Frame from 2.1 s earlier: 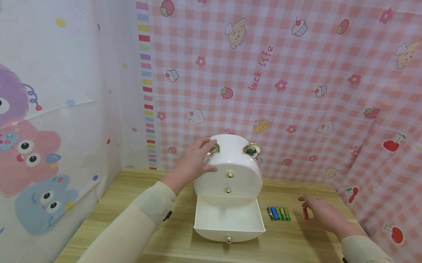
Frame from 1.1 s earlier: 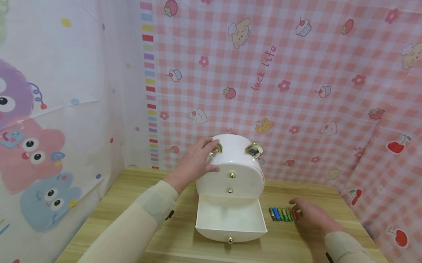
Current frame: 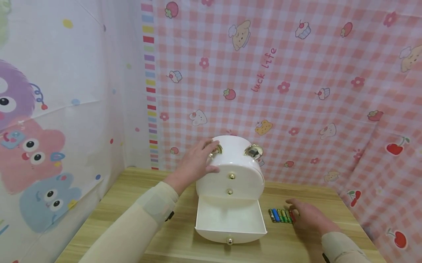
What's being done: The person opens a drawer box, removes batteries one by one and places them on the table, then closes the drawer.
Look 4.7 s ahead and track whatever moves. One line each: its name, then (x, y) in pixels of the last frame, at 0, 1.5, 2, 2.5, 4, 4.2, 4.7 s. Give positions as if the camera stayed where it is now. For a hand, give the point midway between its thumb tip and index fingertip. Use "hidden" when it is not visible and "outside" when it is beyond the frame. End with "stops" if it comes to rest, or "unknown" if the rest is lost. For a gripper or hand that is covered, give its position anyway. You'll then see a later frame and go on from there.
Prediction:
right hand: (286, 208) (288, 208) (291, 206) (284, 207) (267, 227) (265, 230) (258, 236)

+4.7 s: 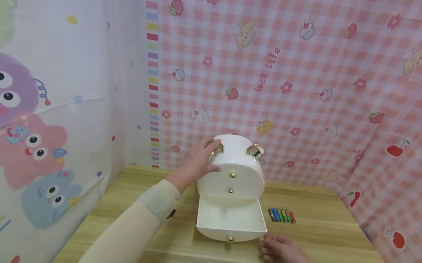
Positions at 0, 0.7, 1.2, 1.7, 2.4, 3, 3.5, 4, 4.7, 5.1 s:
white drawer with gold knob: (231, 224) (231, 224) (231, 224) (231, 224) (232, 223) (232, 222) (232, 221) (231, 218) (230, 214) (230, 211)
right hand: (258, 234) (247, 238) (242, 235) (235, 235) (230, 232) (229, 231) (228, 229) (227, 225) (226, 220) (225, 215)

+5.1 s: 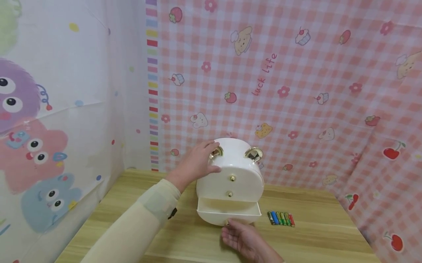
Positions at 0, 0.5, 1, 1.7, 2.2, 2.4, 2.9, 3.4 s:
white drawer with gold knob: (229, 214) (229, 212) (228, 211) (228, 208) (228, 206) stops
right hand: (224, 218) (225, 216) (224, 214) (224, 209) (223, 206) stops

